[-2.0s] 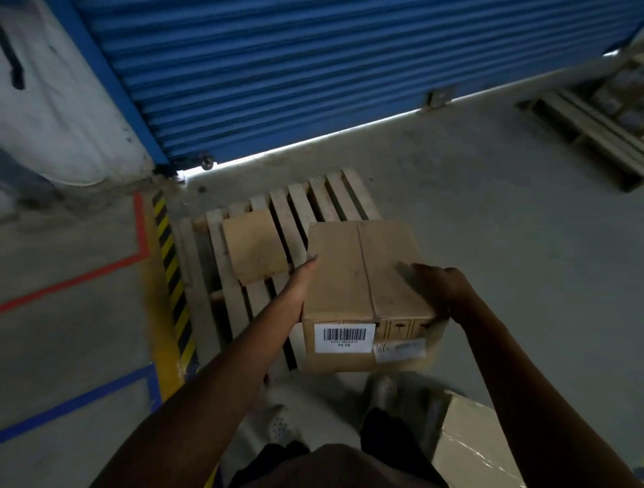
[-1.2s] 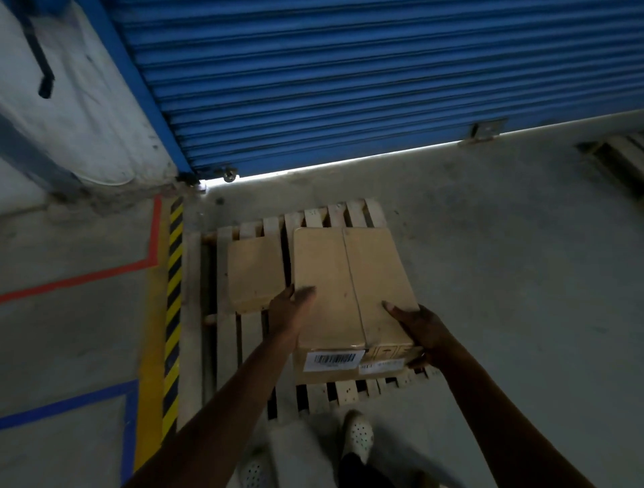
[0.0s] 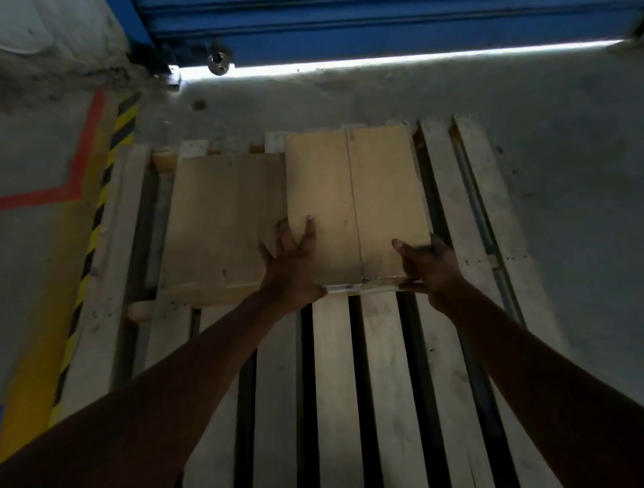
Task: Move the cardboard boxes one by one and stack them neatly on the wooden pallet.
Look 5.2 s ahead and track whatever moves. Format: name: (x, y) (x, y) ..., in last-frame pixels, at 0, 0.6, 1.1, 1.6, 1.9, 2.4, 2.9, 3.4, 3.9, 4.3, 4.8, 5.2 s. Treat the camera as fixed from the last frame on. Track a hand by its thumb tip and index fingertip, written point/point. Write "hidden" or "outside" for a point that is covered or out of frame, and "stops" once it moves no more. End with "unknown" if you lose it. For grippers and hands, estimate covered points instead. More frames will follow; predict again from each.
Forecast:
cardboard box with two white labels: (356, 208) (349, 225) (349, 225) (349, 221) (349, 221) (335, 216) stops
left hand: (331, 290)/(307, 215) (301, 296)/(300, 233) (301, 294)/(301, 233) (305, 290)/(302, 231) (304, 292)/(302, 233) (308, 314)/(291, 249) outside/(334, 373) unknown
right hand: (395, 244)/(413, 234) (379, 257)/(398, 248) (378, 252)/(394, 244) (379, 250)/(394, 241) (379, 250)/(396, 245) (393, 287)/(426, 273) outside/(605, 412) unknown

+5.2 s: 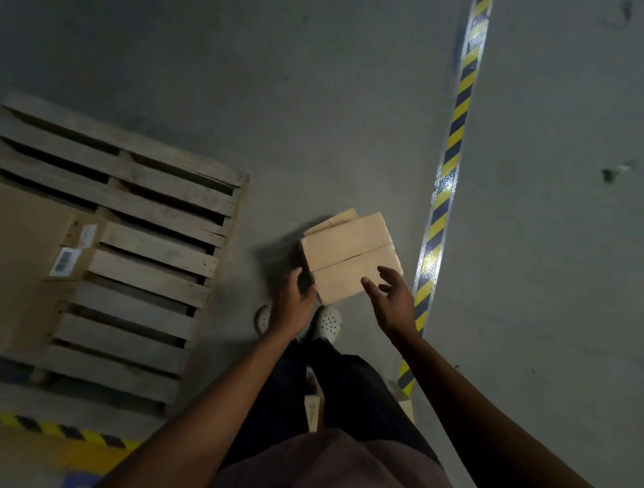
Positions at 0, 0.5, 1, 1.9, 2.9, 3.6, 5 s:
taped cardboard box with barcode labels: (351, 258) (351, 258) (353, 256) (340, 251) (315, 203) (342, 201) (114, 300)
left hand: (316, 286)/(301, 268) (338, 293)/(340, 296) (349, 278)/(350, 286) (283, 265)/(308, 267) (210, 216)/(252, 212) (231, 156)/(250, 161) outside/(0, 379)
right hand: (364, 276)/(380, 266) (338, 244)/(349, 230) (340, 240)/(339, 219) (346, 213)/(353, 213) (389, 197)/(362, 201) (369, 131)/(383, 154) (69, 274)/(127, 238)

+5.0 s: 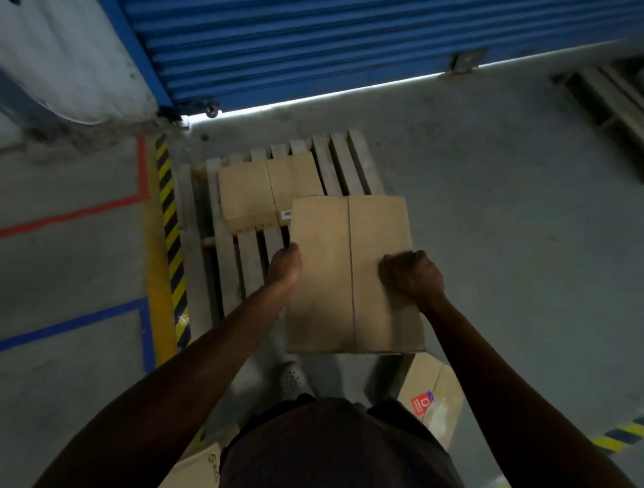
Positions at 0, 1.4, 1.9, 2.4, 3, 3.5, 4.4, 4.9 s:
taped cardboard box with barcode labels: (352, 274) (318, 258) (315, 254) (313, 251) (313, 252) (313, 253) (303, 245) (303, 245)
left hand: (290, 240)/(297, 254) (297, 237)/(290, 239) (296, 237)/(287, 240) (294, 235)/(286, 238) (295, 237)/(286, 237) (295, 237)/(284, 237) (293, 238)/(283, 245) (302, 247)/(296, 254)
right hand: (385, 255)/(409, 264) (326, 234)/(338, 240) (319, 235)/(332, 236) (322, 233)/(331, 230) (322, 233)/(333, 228) (322, 234)/(332, 229) (328, 245)/(342, 235) (336, 264)/(354, 256)

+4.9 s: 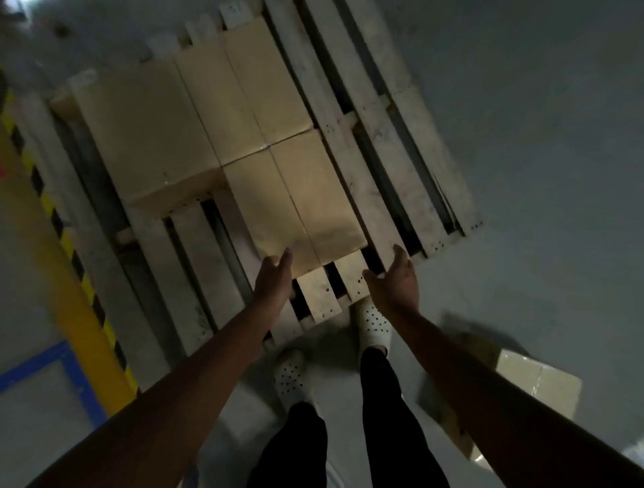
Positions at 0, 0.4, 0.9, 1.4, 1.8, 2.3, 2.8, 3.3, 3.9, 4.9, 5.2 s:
cardboard box with red D sticker: (523, 394) (523, 394) (523, 394) (523, 394) (506, 404) (511, 403) (541, 395) (523, 392) (509, 419) (367, 308) (335, 283)
left hand: (287, 247)/(278, 255) (369, 275)/(347, 274) (524, 376)/(479, 378) (519, 404)/(494, 398) (511, 398)/(480, 384) (486, 365)/(496, 385) (483, 363)/(503, 370) (503, 356)/(503, 367) (502, 335)/(506, 355) (304, 277)/(276, 264) (264, 278)/(241, 259)
right hand: (365, 271)/(396, 244) (443, 353)/(479, 339) (535, 449)/(568, 445) (560, 443)/(590, 442) (544, 416)/(556, 418) (596, 431)/(583, 436) (588, 480)/(595, 459) (620, 434)/(584, 422) (599, 397)/(588, 423) (444, 320)/(461, 339) (392, 275)/(427, 276)

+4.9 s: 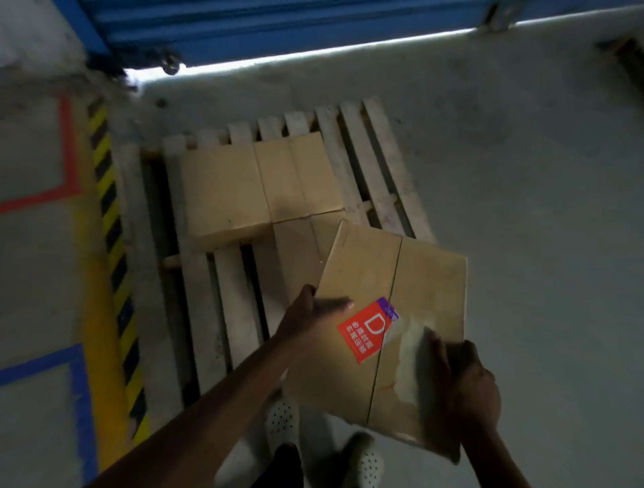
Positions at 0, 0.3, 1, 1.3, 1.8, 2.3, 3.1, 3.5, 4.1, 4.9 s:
cardboard box with red D sticker: (382, 337) (359, 316) (297, 283) (242, 294) (217, 300) (237, 289) (242, 284) stops
left hand: (357, 303)/(332, 295) (327, 301)/(305, 289) (263, 272)/(242, 267) (205, 290)/(192, 284) (189, 298)/(175, 292) (215, 295)/(201, 286) (220, 289)/(204, 278) (225, 288)/(203, 275) (220, 288)/(211, 276) (231, 293)/(211, 277)
right hand: (436, 334)/(443, 356) (408, 310)/(424, 318) (338, 269)/(359, 272) (281, 280)/(301, 276) (246, 289)/(265, 290) (269, 286)/(279, 272) (273, 284)/(283, 268) (269, 283)/(280, 262) (263, 281)/(279, 259) (263, 281)/(279, 259)

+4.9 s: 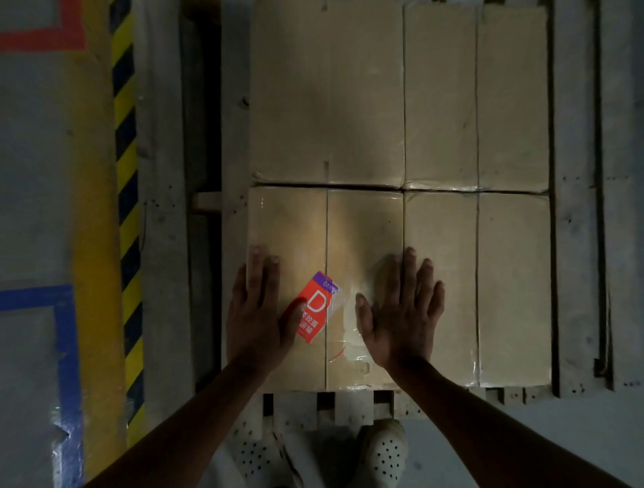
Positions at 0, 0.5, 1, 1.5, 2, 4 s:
cardboard box with red D sticker: (326, 289) (328, 280) (323, 277) (323, 274) (329, 266) (329, 266)
left hand: (302, 303)/(271, 260) (305, 301)/(274, 259) (324, 403)/(328, 316) (319, 400)/(328, 314) (321, 425)/(297, 353) outside
right hand: (363, 295)/(399, 258) (362, 294)/(397, 259) (357, 395)/(375, 310) (359, 393)/(368, 310) (364, 422)/(367, 331) outside

